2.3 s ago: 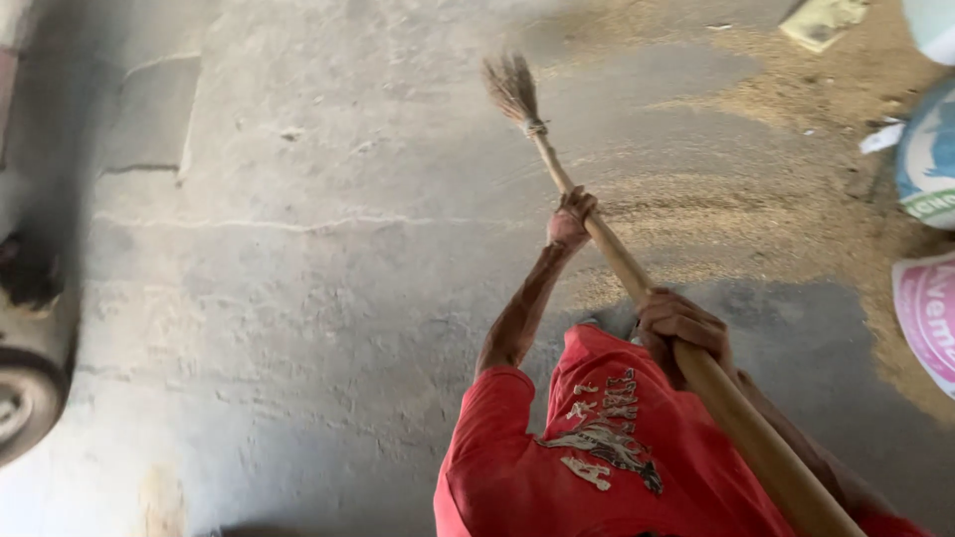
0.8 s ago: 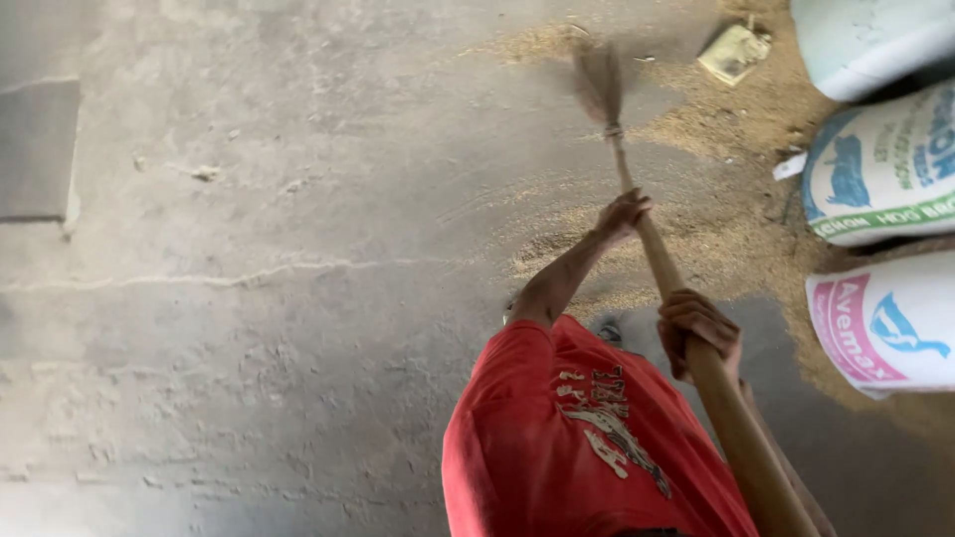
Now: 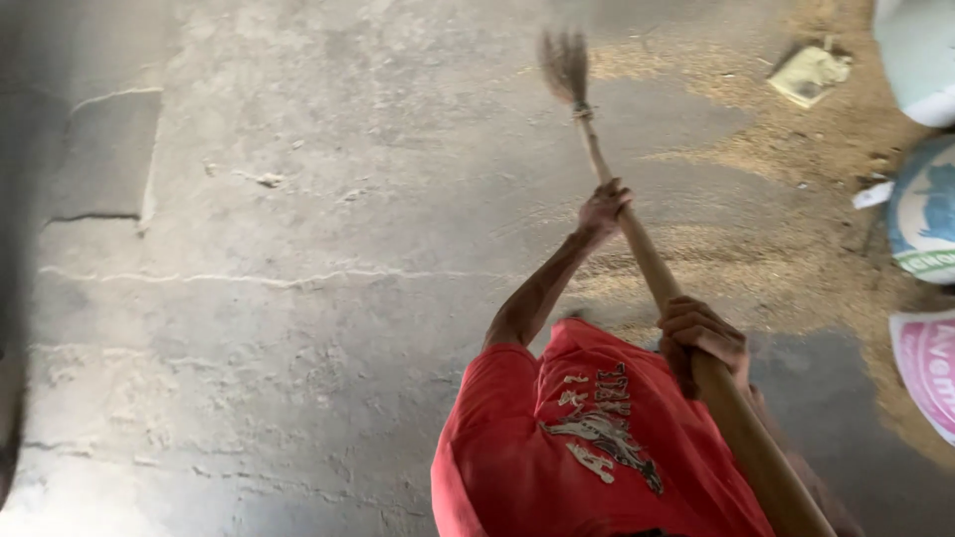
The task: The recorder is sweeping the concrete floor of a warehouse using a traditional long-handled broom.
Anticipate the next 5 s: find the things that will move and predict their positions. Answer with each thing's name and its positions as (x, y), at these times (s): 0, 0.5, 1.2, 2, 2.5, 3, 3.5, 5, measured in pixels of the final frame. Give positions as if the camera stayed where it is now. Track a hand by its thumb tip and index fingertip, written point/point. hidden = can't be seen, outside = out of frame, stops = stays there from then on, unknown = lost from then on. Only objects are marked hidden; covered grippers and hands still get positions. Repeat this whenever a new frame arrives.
long bamboo-handled broom: (636, 239) (481, 273) (586, 221) (659, 177) (513, 144) (466, 171) (571, 180) (443, 93)
left hand: (632, 207)/(633, 202) (478, 248)/(470, 244) (584, 216)/(588, 208) (666, 178)/(668, 172) (517, 142)/(510, 137) (475, 179)/(466, 175) (575, 173)/(575, 162) (465, 101)/(460, 93)
right hand: (666, 355)/(672, 341) (521, 336)/(532, 341) (626, 261)/(636, 264) (652, 284)/(659, 250) (527, 160)/(533, 155) (478, 169)/(482, 159) (586, 224)/(583, 222) (422, 105)/(422, 90)

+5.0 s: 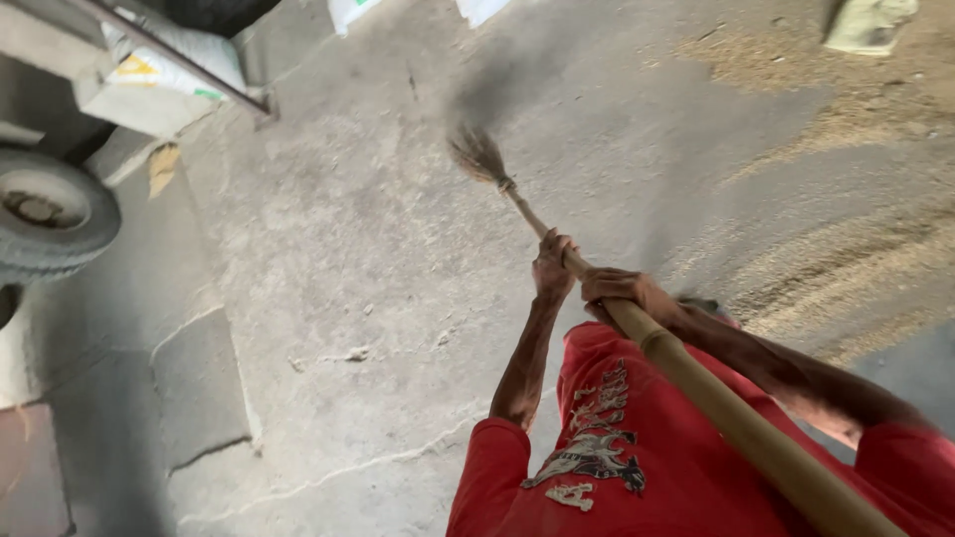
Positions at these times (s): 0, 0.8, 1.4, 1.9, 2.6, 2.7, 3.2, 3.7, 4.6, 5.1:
long bamboo-handled broom: (577, 267) (597, 243) (767, 211) (751, 139) (582, 142) (579, 138) (662, 100) (737, 96) (574, 55) (615, 46)
left hand: (580, 249)/(571, 243) (600, 227)/(589, 217) (761, 204)/(767, 196) (741, 138)/(744, 128) (572, 145)/(567, 139) (570, 145)/(564, 136) (661, 118)/(660, 109) (741, 121)/(748, 109) (580, 82)/(575, 73) (607, 85)/(609, 73)
right hand: (594, 311)/(589, 299) (611, 279)/(601, 272) (752, 251)/(756, 229) (753, 172)/(757, 156) (613, 147)/(608, 137) (607, 142)/(601, 134) (677, 122)/(667, 91) (710, 95)/(717, 85) (576, 58)/(577, 56) (664, 31)/(634, 20)

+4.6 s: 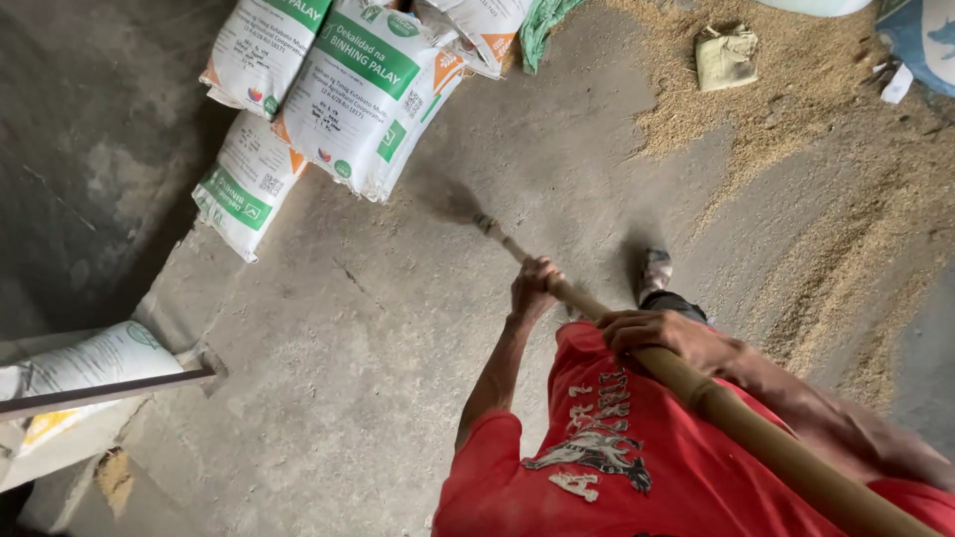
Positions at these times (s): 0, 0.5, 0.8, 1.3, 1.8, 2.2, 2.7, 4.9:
long bamboo-handled broom: (573, 297) (594, 255) (676, 194) (810, 118) (787, 135) (716, 173) (729, 143) (448, 274)
left hand: (563, 278)/(555, 274) (577, 252)/(572, 243) (655, 195)/(650, 186) (788, 113)/(789, 106) (757, 137)/(751, 126) (688, 189)/(687, 180) (722, 168)/(717, 158) (462, 276)/(469, 282)
right hand: (642, 386)/(621, 356) (703, 312)/(646, 286) (757, 251)/(730, 232) (849, 172)/(854, 151) (870, 217)/(857, 189) (813, 204)/(788, 204) (749, 167)/(751, 152) (358, 317)/(351, 297)

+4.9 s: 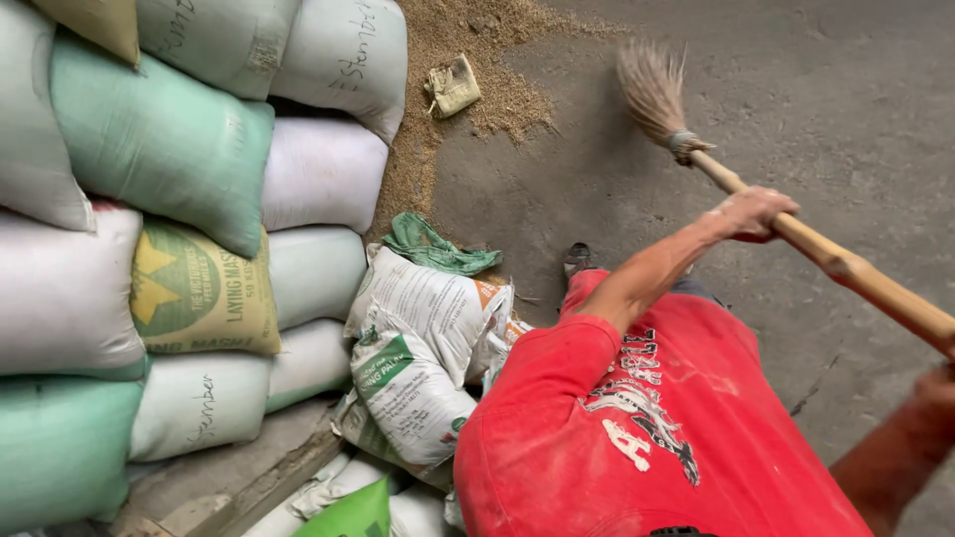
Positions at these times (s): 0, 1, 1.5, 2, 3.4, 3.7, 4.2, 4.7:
long bamboo-handled broom: (806, 240) (569, 263) (766, 303) (621, 293) (812, 259) (799, 171) (646, 159) (594, 162)
left hand: (783, 231)/(790, 219) (568, 247)/(560, 250) (744, 289)/(749, 276) (614, 285)/(624, 275) (799, 238)/(814, 234) (773, 162)/(794, 156) (618, 168)/(625, 154) (567, 173)/(565, 168)
right hand: outside/(932, 352) (752, 293)/(741, 315) unknown

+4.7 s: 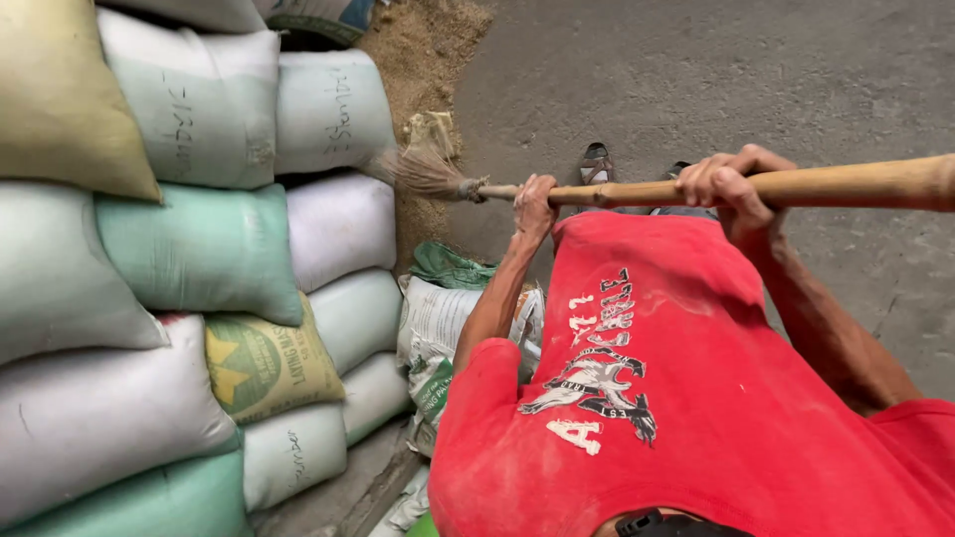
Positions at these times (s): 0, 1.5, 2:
long bamboo-handled broom: (575, 195) (752, 85) (574, 127)
left hand: (559, 193)/(555, 190) (732, 81)/(745, 70) (560, 132)/(564, 123)
right hand: (723, 173)/(728, 191) (861, 177)/(844, 200) (688, 108)/(688, 127)

